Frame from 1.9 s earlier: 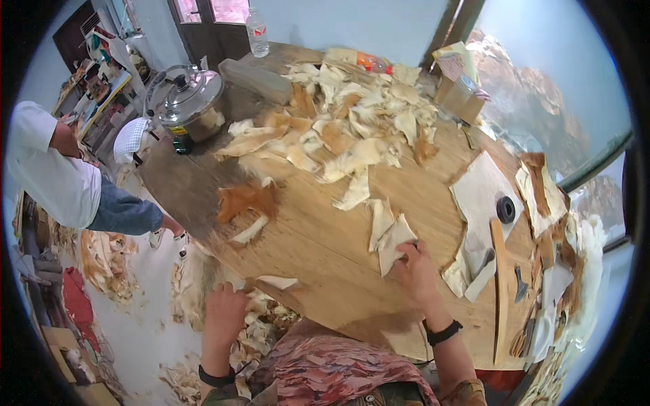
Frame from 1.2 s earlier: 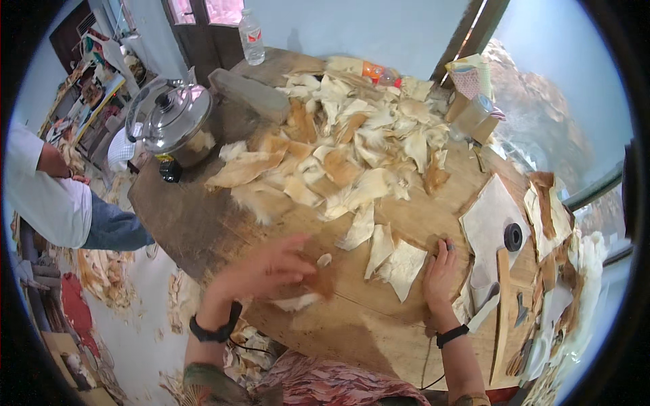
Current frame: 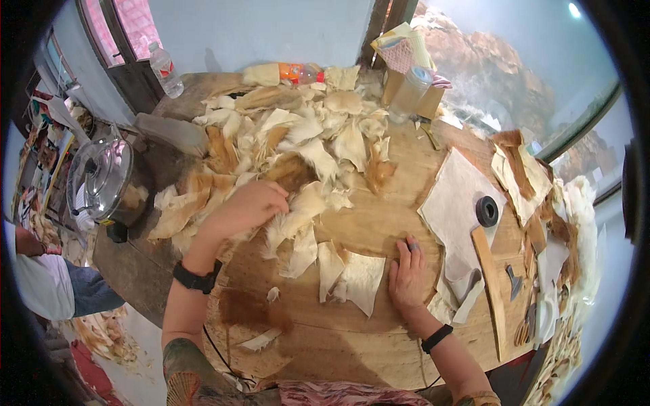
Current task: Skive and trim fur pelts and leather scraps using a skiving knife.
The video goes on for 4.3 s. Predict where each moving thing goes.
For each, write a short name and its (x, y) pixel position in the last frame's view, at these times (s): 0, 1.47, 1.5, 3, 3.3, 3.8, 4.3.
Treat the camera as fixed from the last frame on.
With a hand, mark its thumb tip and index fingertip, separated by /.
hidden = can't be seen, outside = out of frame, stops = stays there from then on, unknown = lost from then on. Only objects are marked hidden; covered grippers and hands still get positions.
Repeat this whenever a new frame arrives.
long tan fur scrap: (279, 175) (278, 173) (278, 175) (270, 138) (265, 148) (271, 164) (271, 164)
pointed cream hide scrap: (350, 145) (350, 145) (350, 145) (350, 145) (350, 145) (349, 146) (338, 200)
left hand: (275, 212)/(282, 207) (280, 153)/(275, 148) (280, 156)/(273, 152) (260, 135)/(269, 139) (258, 143)/(257, 134) (329, 167)/(333, 166) (322, 203)/(324, 197)

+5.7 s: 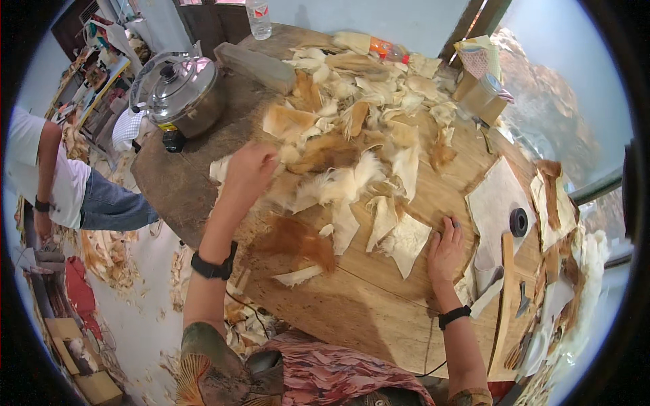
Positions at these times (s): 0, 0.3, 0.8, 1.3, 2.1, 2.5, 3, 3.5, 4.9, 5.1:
white and tan fur scrap: hidden (320, 136) (295, 120) hidden hidden hidden hidden hidden hidden hidden
golden brown fur scrap: (325, 154) (325, 154) (325, 154) (348, 156) (389, 140) (389, 140) (389, 140) (389, 140) hidden hidden
beige hide scrap: hidden (259, 185) (259, 185) (259, 185) (241, 199) (236, 202) (186, 226) hidden hidden hidden
left hand: (276, 164)/(271, 155) (323, 155)/(317, 146) (262, 80)/(263, 74) (340, 153)/(355, 146) (311, 84)/(330, 78) (245, 200)/(240, 183) (164, 239)/(166, 232) (232, 224)/(225, 204) (401, 295)/(411, 269) (405, 296)/(412, 270)
right hand: (439, 236)/(449, 219) (438, 235)/(447, 219) (439, 236)/(447, 219) (439, 235)/(447, 218) (441, 235)/(451, 219) (441, 235)/(449, 218) (444, 233)/(451, 217) (445, 238)/(455, 223) (548, 283)/(546, 282) (547, 272)/(546, 274)

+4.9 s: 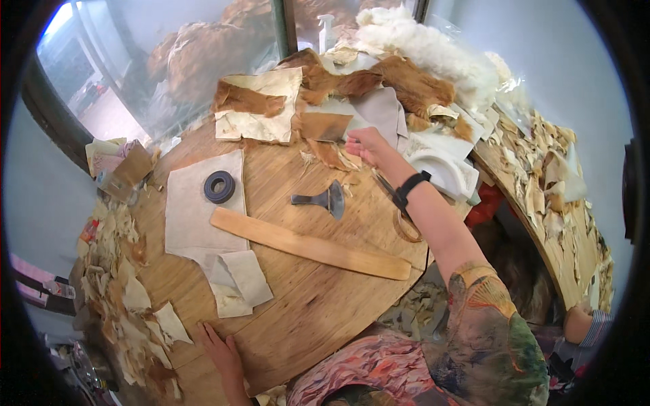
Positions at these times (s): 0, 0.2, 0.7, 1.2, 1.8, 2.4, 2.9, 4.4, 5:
small brown fur piece with cream backing: (325, 127) (323, 127) (259, 154) stops
rectangular dark brown fur pelt: (350, 83) (350, 83) (350, 83) (350, 83) (350, 85) (362, 83) (345, 90) (347, 116) (327, 135)
right hand: (345, 134)/(347, 135) (336, 128)/(340, 130) (321, 143)/(327, 142) (323, 159)/(327, 159) (374, 100)/(379, 82) (372, 85)/(372, 74) (341, 54)/(336, 45) (357, 72)/(356, 72) (328, 112)/(338, 116)

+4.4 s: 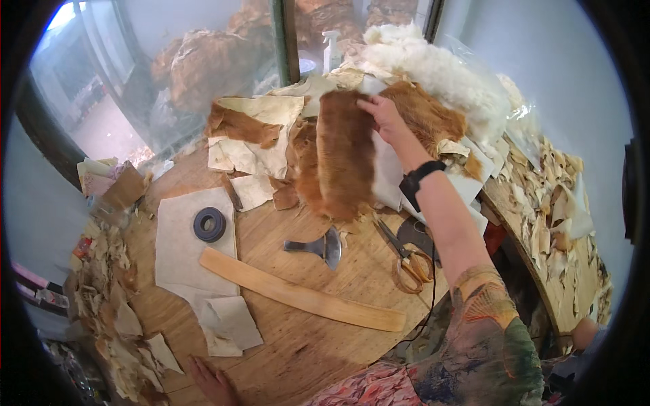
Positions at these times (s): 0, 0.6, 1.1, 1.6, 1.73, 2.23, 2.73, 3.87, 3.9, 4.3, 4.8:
rectangular dark brown fur pelt: (345, 154) (323, 172) (354, 159) (374, 133) (380, 139) (359, 153) (359, 153) hidden hidden hidden hidden
left hand: (220, 369)/(195, 357) (219, 372)/(195, 361) (219, 373)/(195, 362) (219, 374)/(196, 362) (220, 374)/(198, 362) (223, 371)/(199, 359) outside/(238, 405) (327, 401)/(321, 397) (328, 399)/(323, 395) (305, 387)/(297, 383) (303, 369)/(302, 369)
right hand: (359, 103)/(358, 102) (325, 144)/(336, 149) (363, 133)/(361, 127) (394, 107)/(393, 104) (396, 115)/(404, 102) (275, 223)/(270, 210) (242, 359)/(237, 351) (270, 382)/(274, 378) (267, 379)/(270, 375) (250, 356)/(255, 351) (224, 289)/(221, 284)

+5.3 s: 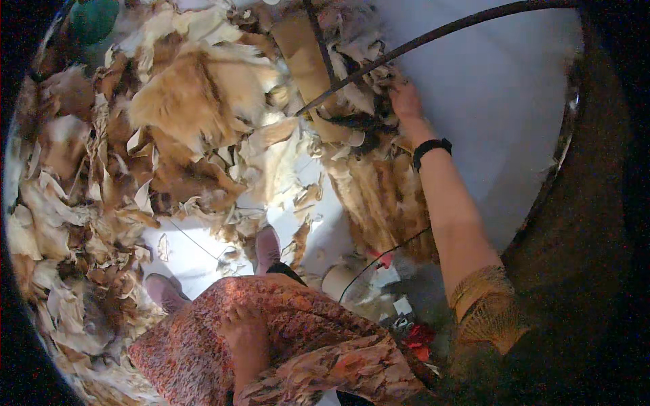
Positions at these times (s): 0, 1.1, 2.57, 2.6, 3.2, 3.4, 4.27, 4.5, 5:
mottled brown and cream fur scrap: hidden hidden hidden hidden hidden hidden hidden (383, 70) (389, 85)
left hand: (261, 310)/(253, 301) (253, 293)/(248, 284) (261, 299)/(249, 282) (259, 298)/(247, 281) (251, 296)/(245, 286) (252, 292)/(247, 282) (256, 292)/(250, 281) stops
right hand: (388, 90)/(394, 79) (388, 73)/(390, 71) (409, 49)/(405, 52) (407, 51)/(404, 53) (379, 67)/(387, 67) (397, 73)/(399, 79) (363, 77)/(361, 70) (378, 73)/(379, 69) (425, 85)/(414, 79)

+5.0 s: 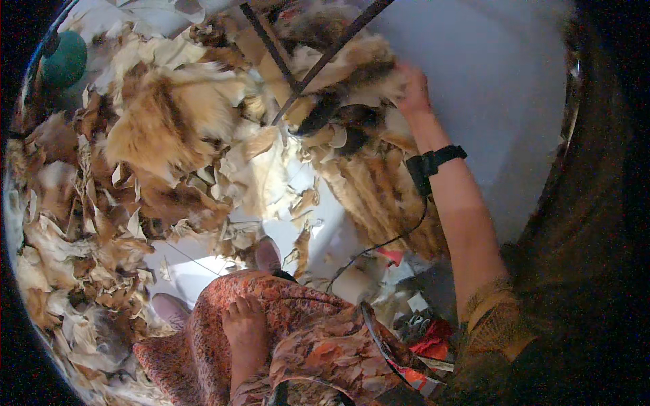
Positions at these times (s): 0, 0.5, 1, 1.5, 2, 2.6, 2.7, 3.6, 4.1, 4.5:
mottled brown and cream fur scrap: (364, 73) (348, 85) (316, 98) hidden hidden hidden hidden hidden hidden hidden
tan and dark fur scrap: hidden hidden hidden hidden hidden (335, 80) (343, 82) (327, 93) (313, 107) (335, 60)
right hand: (405, 67)/(391, 62) (386, 81)/(375, 81) (329, 96)/(323, 82) (340, 45)/(348, 29) (364, 106)/(376, 89) (298, 82)/(316, 65) (292, 79)/(306, 63) (351, 105)/(351, 93) (326, 137)/(327, 122) (359, 71)/(362, 64)

